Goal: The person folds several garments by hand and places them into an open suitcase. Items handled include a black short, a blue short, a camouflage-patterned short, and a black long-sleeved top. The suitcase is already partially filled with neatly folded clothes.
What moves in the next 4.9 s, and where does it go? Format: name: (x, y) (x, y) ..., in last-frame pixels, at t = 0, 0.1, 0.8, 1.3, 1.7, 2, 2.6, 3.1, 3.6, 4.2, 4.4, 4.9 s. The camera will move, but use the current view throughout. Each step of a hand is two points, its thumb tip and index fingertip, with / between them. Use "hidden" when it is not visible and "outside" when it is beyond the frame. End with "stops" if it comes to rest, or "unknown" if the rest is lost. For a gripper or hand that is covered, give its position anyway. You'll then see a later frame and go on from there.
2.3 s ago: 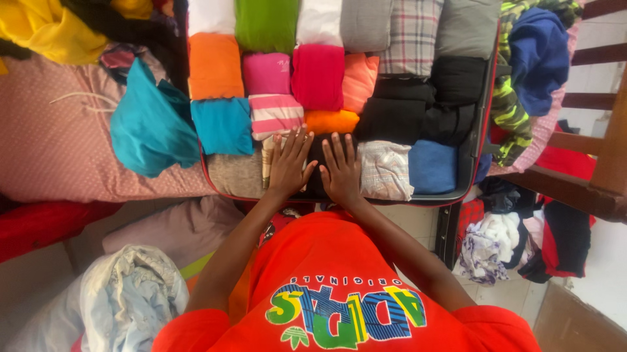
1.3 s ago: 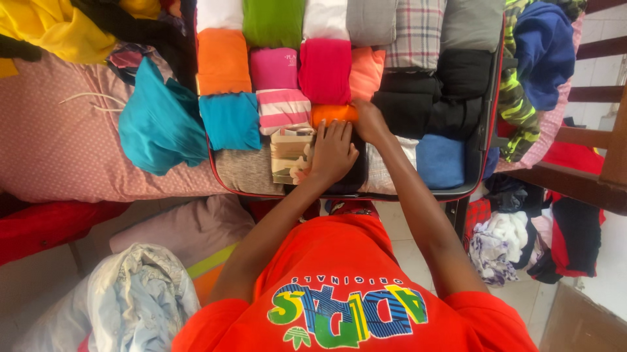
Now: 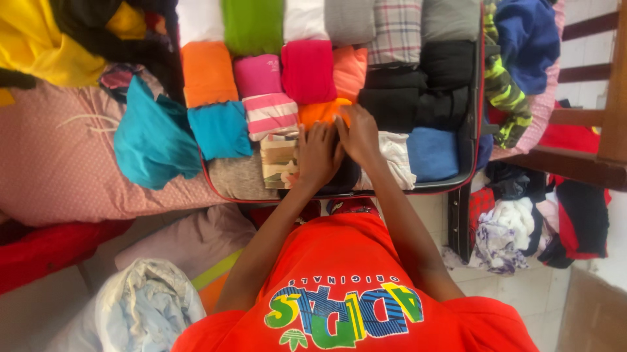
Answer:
blue shorts: (527, 41) (527, 41) (527, 41) (527, 41) (527, 41) (527, 41) (527, 41) (565, 116) (576, 116) outside outside outside
green camouflage shorts: (505, 88) (505, 88) (505, 88) (505, 88) (505, 88) (505, 88) (539, 92) (532, 102) (520, 113) stops
left hand: (342, 145)/(333, 123) (334, 140)/(330, 123) (436, 211)/(443, 202) (508, 234)/(512, 228) (497, 173)/(495, 169) (481, 130)/(480, 130) (554, 147)/(549, 142) (512, 124)/(507, 117) (505, 128)/(501, 134) (541, 182)/(550, 170) (542, 198)/(542, 180) (549, 290)/(541, 267)
right hand: (338, 118)/(342, 109) (347, 132)/(347, 126) (423, 208)/(422, 202) (489, 235)/(488, 226) (523, 225)/(523, 215) (523, 216)/(523, 208) (590, 148)/(585, 140) (597, 137)/(596, 130) (550, 149)/(535, 147) (599, 238)/(564, 214) (590, 244)/(551, 216) outside/(620, 248)

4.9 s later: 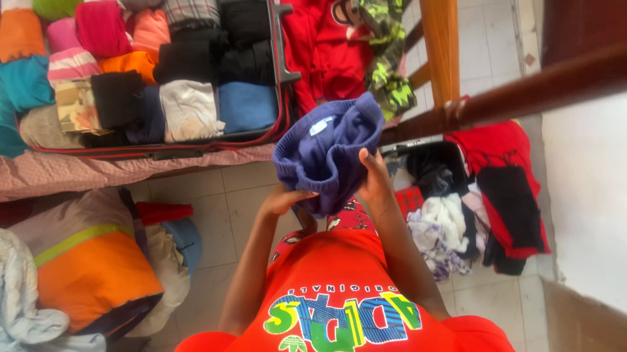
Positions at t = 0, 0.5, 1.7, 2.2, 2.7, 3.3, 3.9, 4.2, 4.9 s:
blue shorts: (328, 152) (334, 240) (354, 321) (344, 322) (333, 302) (324, 326) outside (325, 318) (320, 336)
left hand: (316, 195)/(318, 178) (285, 222)/(286, 204) (303, 275)/(310, 263) (273, 279)/(272, 267) (270, 282)/(262, 268) (275, 292)/(262, 277) (278, 323)/(271, 316) (263, 280)/(271, 280) (330, 293)/(332, 271)
right hand: (364, 153)/(354, 136) (374, 206)/(379, 194) (370, 288)/(361, 264) (393, 246)/(388, 242) (398, 223)/(394, 206) (382, 247)/(386, 234) (402, 274)/(406, 269) (374, 220)/(372, 219) (334, 279)/(336, 259)

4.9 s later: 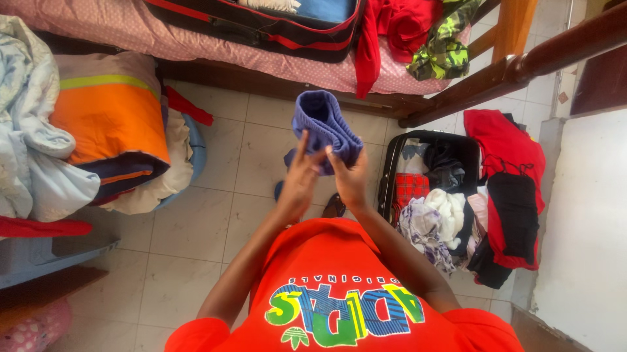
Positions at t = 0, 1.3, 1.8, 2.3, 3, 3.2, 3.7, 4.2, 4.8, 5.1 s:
blue shorts: (325, 132) (318, 155) (325, 131) (329, 129) (323, 156) (329, 148) (329, 154) (333, 161) (328, 156) (339, 155)
left hand: (318, 163)/(328, 145) (326, 159)/(317, 132) (307, 172)/(304, 98) (311, 166)/(312, 162) (311, 173)/(305, 154) (321, 179)/(317, 171) (322, 180)/(314, 155) (320, 168)/(320, 155) (312, 186)/(309, 165) (322, 165)/(323, 156)
right hand: (329, 150)/(335, 138) (323, 180)/(349, 124) (318, 166)/(325, 136) (367, 104)/(347, 97) (339, 160)/(335, 148) (344, 151)/(338, 144) (346, 155)/(348, 146) (347, 156)/(345, 149) (354, 167)/(351, 150) (365, 144)/(365, 133)

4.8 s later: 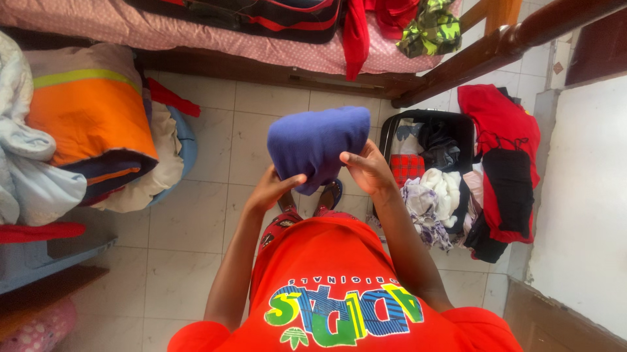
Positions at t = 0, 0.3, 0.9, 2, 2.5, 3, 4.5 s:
blue shorts: (317, 145) (329, 142) (308, 108) (353, 136) (346, 126) (317, 149) (297, 81)
left hand: (303, 177)/(299, 155) (311, 154)/(313, 145) (309, 134)/(315, 125) (324, 169)/(315, 113) (328, 172)/(321, 147) (296, 125)/(290, 123) (269, 68)/(285, 74)
right hand: (345, 154)/(341, 136) (354, 130)/(354, 118) (312, 153)/(341, 121) (391, 107)/(361, 104) (409, 94)/(371, 90) (324, 144)/(325, 131) (311, 58)/(308, 67)

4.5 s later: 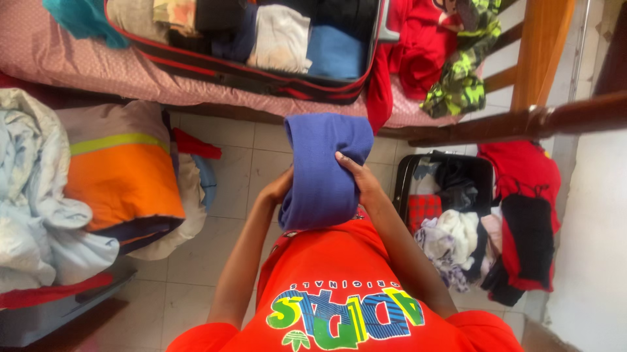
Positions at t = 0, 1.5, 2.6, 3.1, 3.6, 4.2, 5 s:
blue shorts: (325, 168) (324, 28) (323, 28) (323, 31) (324, 42) (328, 35) (329, 29)
left hand: (298, 158)/(313, 155) (311, 37)/(311, 46) (324, 36)/(330, 18) (321, 33)/(327, 17) (319, 83)/(331, 24) (324, 76)/(333, 17) (337, 11)/outside
right hand: (340, 154)/(336, 153) (351, 24)/(355, 26) (327, 40)/(339, 20) (321, 46)/(339, 23) (329, 58)/(326, 18) (329, 45)/(325, 22) (348, 12)/(357, 8)

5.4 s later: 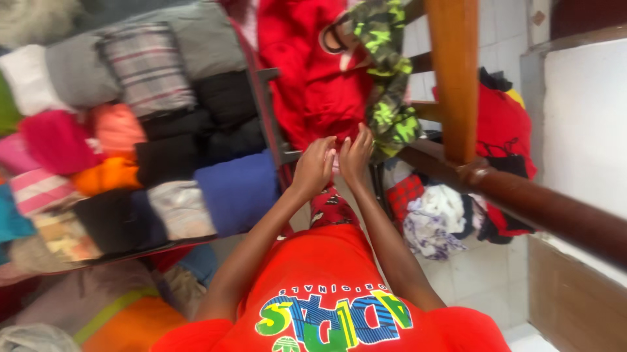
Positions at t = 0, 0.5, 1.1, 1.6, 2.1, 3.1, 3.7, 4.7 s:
green camouflage shorts: (386, 78) (392, 75) (371, 165) (372, 255) (366, 325) (411, 346) (384, 306) (367, 323)
left hand: (333, 150)/(332, 136) (361, 142)/(359, 136) (356, 159)/(357, 128) (327, 285)/(345, 246) (358, 315)/(352, 292) (380, 346)/(378, 338) (356, 317)/(359, 317) (355, 347)/(344, 330)
right hand: (345, 136)/(361, 121) (384, 101)/(399, 93) (371, 195)/(357, 181) (400, 226)/(380, 210) (386, 342)/(383, 303) (437, 324)/(429, 317) (401, 290)/(401, 281) (411, 315)/(405, 301)

